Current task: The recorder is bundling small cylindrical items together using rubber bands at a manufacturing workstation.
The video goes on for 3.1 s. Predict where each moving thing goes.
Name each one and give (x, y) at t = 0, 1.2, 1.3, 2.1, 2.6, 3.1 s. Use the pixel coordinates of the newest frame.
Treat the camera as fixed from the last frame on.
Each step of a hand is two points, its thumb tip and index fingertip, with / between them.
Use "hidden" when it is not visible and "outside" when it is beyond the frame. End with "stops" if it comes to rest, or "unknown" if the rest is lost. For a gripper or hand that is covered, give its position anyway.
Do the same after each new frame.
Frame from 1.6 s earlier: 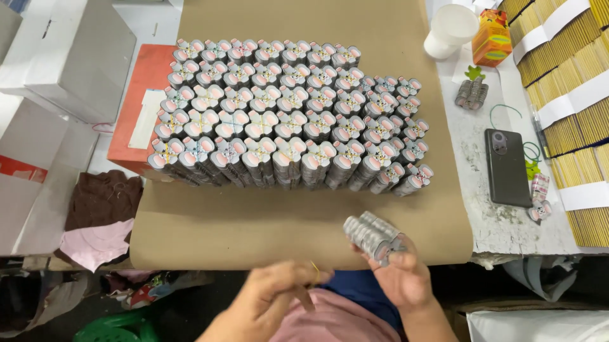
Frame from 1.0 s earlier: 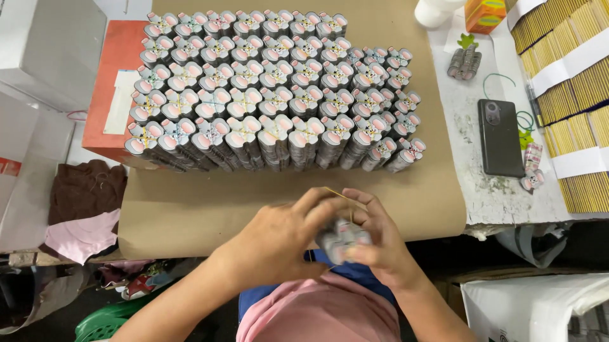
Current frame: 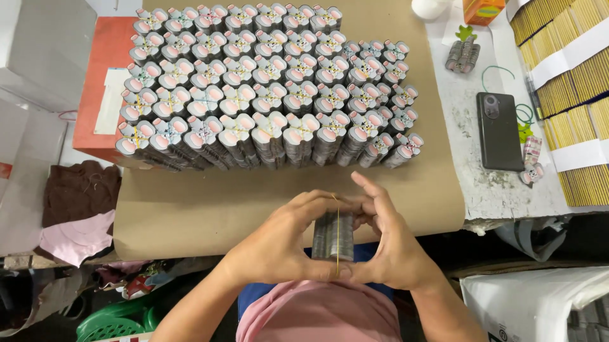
grey stack of mouse-shaped cutouts: (333, 236) (389, 38) (380, 37) (440, 82) hidden hidden
left hand: (342, 276)/(349, 202) (392, 151)/(374, 76) (391, 151)/(370, 78) (388, 116)/(382, 73) (331, 109)/(321, 117) (426, 164)/(444, 126)
right hand: (340, 272)/(358, 176) (402, 31)/(396, 33) (390, 30)/(384, 35) (439, 83)/(445, 62) outside outside

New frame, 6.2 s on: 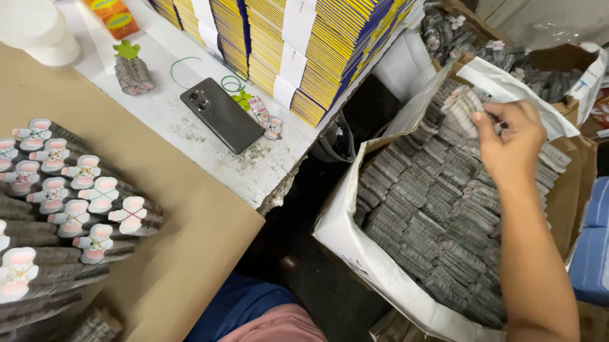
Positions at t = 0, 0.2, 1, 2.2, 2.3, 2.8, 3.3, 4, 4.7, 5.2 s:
grey stack of mouse-shaped cutouts: (464, 110) (432, 136) (214, 321) (212, 341) outside outside outside (208, 340) (210, 331) (193, 341)
right hand: (480, 120)/(488, 114) (454, 139)/(464, 134) (251, 293)/(248, 281) (272, 231)/(275, 250) (272, 233)/(273, 251) (233, 293)/(229, 288) (193, 335)/(183, 325) (241, 260)/(226, 249) (249, 248)/(242, 237) (219, 302)/(203, 291)

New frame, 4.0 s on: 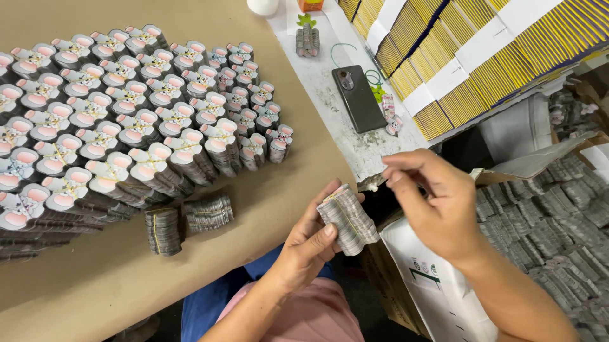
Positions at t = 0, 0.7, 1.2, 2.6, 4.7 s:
grey stack of mouse-shaped cutouts: (348, 219) (349, 216) (338, 215) (342, 222) (259, 173)
left hand: (332, 226)/(337, 183) (333, 221)/(340, 184) (338, 225)/(330, 182) (324, 214)/(348, 184) (355, 238)/(351, 201)
right hand: (392, 176)/(384, 164) (392, 176)/(387, 168) (351, 206)/(343, 192) (373, 185)/(363, 186) (475, 189)/(480, 165)

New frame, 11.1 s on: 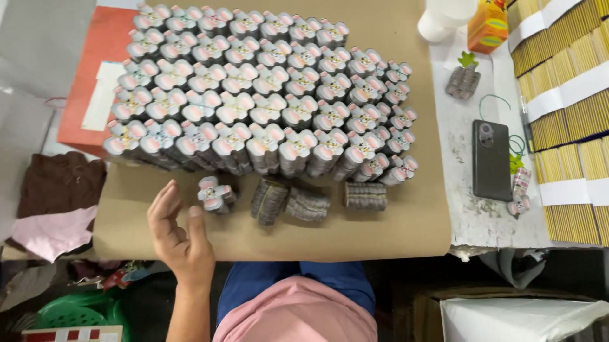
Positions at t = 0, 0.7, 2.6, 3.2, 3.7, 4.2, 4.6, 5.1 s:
grey stack of mouse-shaped cutouts: (269, 201) (269, 201) (282, 216) (280, 212) (278, 208) (308, 190) (299, 184) (296, 190)
dark grey bundle of cutouts: hidden (477, 144) hidden hidden hidden (427, 122) stops
grey bundle of cutouts: hidden (454, 116) hidden hidden hidden (407, 97) stops
left hand: (195, 208)/(172, 191) (220, 220)/(190, 200) (320, 218)/(299, 185) (313, 201)/(300, 168) (311, 202)/(299, 179) (290, 205)/(285, 182) (298, 208)/(293, 199) (296, 206)/(294, 197)
right hand: (568, 237)/(589, 220) (522, 120)/(548, 108) unknown

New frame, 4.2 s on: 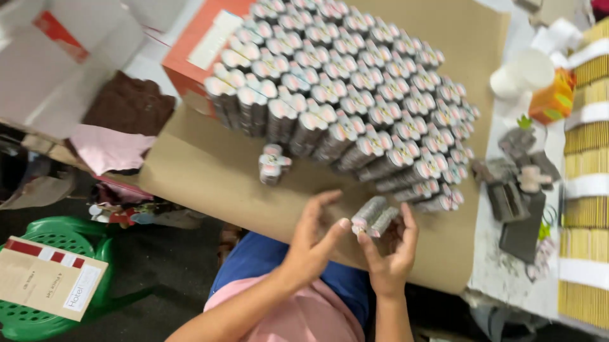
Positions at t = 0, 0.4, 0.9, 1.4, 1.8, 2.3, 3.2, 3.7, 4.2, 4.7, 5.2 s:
grey stack of mouse-shaped cutouts: (374, 218) (371, 213) (368, 218) (367, 221) (369, 226) (391, 227) (359, 219) (359, 223) (359, 216) (359, 214) (377, 221)
yellow rubber band: hidden (370, 211) (368, 216) (367, 219) (367, 229) (368, 244) (335, 212) (341, 218) (334, 204) (343, 194) (349, 195)
left hand: (342, 223)/(340, 199) (345, 229)/(347, 219) (345, 226)/(349, 218) (346, 227)/(341, 225) (344, 231)/(353, 238) (360, 254)/(348, 248) (342, 242)/(356, 194) (343, 241)/(357, 197) (342, 237)/(347, 189) (345, 235)/(348, 191) (345, 243)/(367, 202)
right hand: (358, 234)/(398, 204) (355, 230)/(394, 203) (350, 235)/(395, 213) (345, 238)/(398, 221) (357, 248)/(399, 217) (393, 249)/(409, 215) (345, 241)/(372, 195) (351, 248)/(376, 196) (354, 241)/(375, 197) (353, 238)/(381, 196) (377, 240)/(383, 209)

